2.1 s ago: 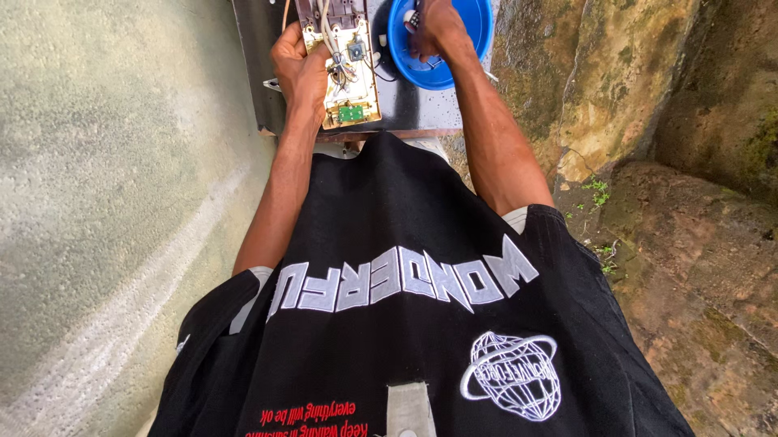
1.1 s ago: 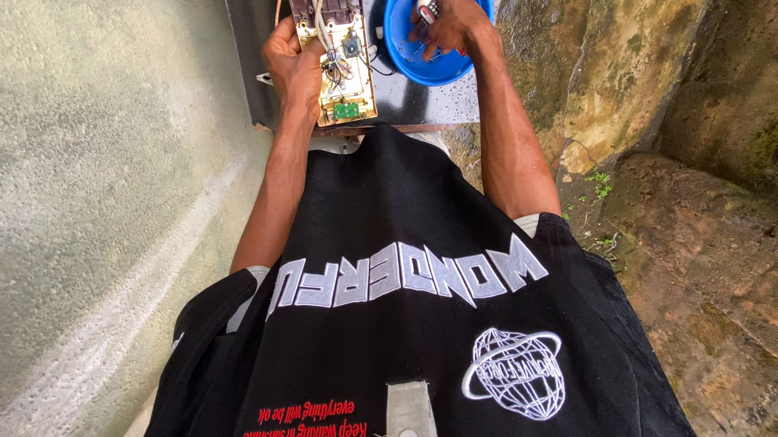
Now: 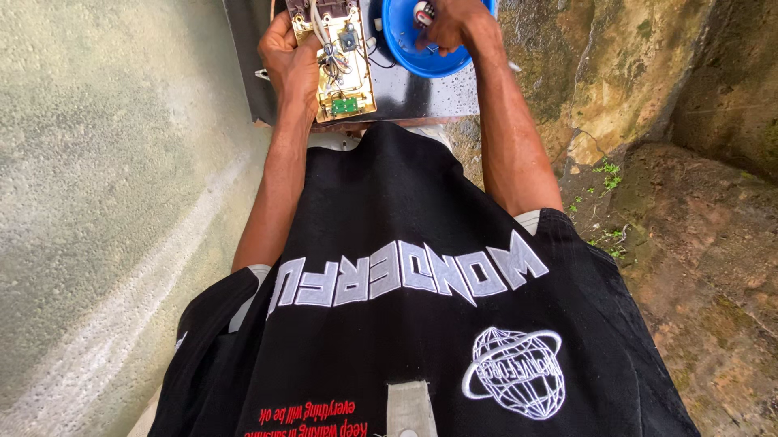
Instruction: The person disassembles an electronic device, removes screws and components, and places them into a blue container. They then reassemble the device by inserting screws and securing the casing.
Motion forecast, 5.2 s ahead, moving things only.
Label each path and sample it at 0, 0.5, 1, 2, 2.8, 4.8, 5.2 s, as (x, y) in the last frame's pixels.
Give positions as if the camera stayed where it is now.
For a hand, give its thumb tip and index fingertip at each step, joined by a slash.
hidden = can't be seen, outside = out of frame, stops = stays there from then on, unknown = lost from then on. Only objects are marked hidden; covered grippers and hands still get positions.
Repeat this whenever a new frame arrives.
right hand: (421, 47)/(427, 32) (424, 38)/(412, 26) (421, 40)/(413, 30) (415, 35)/(412, 31) (455, 22)/(459, 23) unknown

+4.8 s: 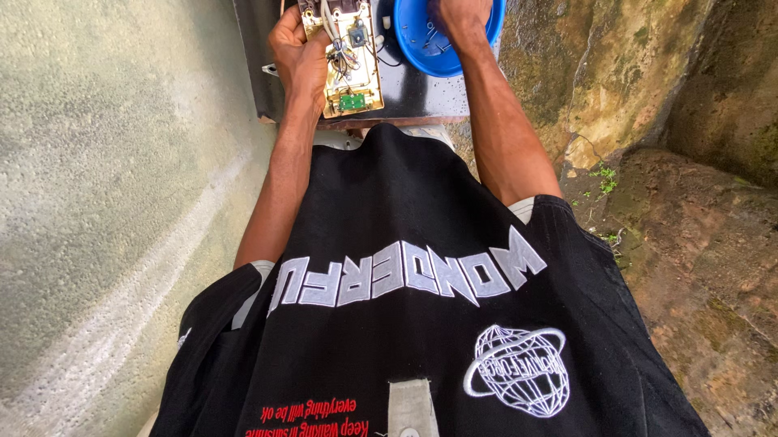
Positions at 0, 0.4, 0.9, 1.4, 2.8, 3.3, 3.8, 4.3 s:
brown and cream appliance housing with wires and circuit board: (340, 40) (342, 38) (340, 39) (340, 38) (340, 32) (340, 33) (336, 30) (338, 24)
screwdriver with red, white and black handle: hidden (432, 11) (443, 8) hidden (473, 64) (483, 54) (481, 52) outside

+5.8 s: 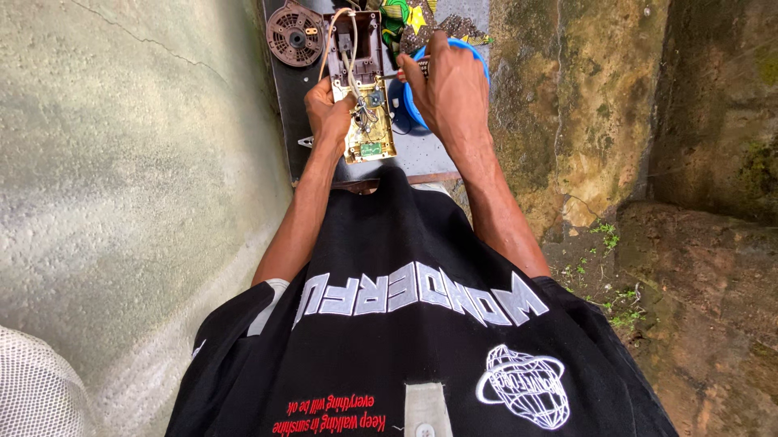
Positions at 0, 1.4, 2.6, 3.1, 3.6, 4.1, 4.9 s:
screwdriver with red, white and black handle: (408, 72) (404, 76) (413, 87) (416, 89) (415, 93) (412, 87) (408, 88)
right hand: (404, 63)/(430, 61) (396, 86)/(421, 61) (404, 82)/(435, 77) (406, 92)/(430, 90) (408, 89)/(422, 81) (405, 93)/(419, 83) (408, 93)/(413, 80)

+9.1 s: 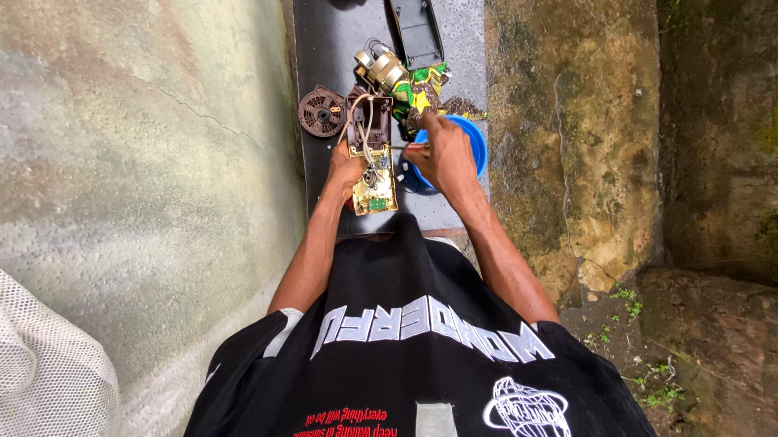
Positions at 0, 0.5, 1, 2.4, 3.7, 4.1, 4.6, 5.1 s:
screwdriver with red, white and black handle: (413, 147) (411, 148) (410, 147) (456, 151) (464, 175) (476, 181) (489, 188) (482, 182)
right hand: (409, 146)/(423, 127) (408, 148)/(419, 131) (405, 151)/(416, 128) (461, 150)/(467, 147) (444, 154)/(440, 138) (437, 152)/(433, 148) (441, 147)/(447, 146) (425, 162)/(440, 142)

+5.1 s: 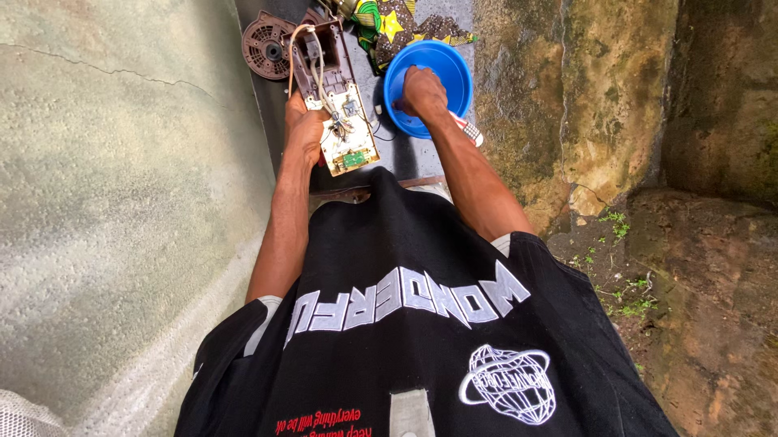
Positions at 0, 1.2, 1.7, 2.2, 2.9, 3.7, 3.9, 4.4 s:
brown and cream appliance housing with wires and circuit board: (332, 96) (328, 93) (329, 94) (327, 96) (333, 125) (323, 104) stops
screwdriver with red, white and black handle: (463, 126) (398, 129) (395, 135) (385, 138) (387, 210) (367, 102) (360, 96) (359, 96)
right hand: (397, 107)/(414, 81) (356, 86)/(356, 85) (346, 86)/(347, 84) (342, 86)/(358, 74) (374, 183)/(367, 185) (369, 107)/(370, 85) (360, 99)/(365, 87) (363, 99)/(366, 89)

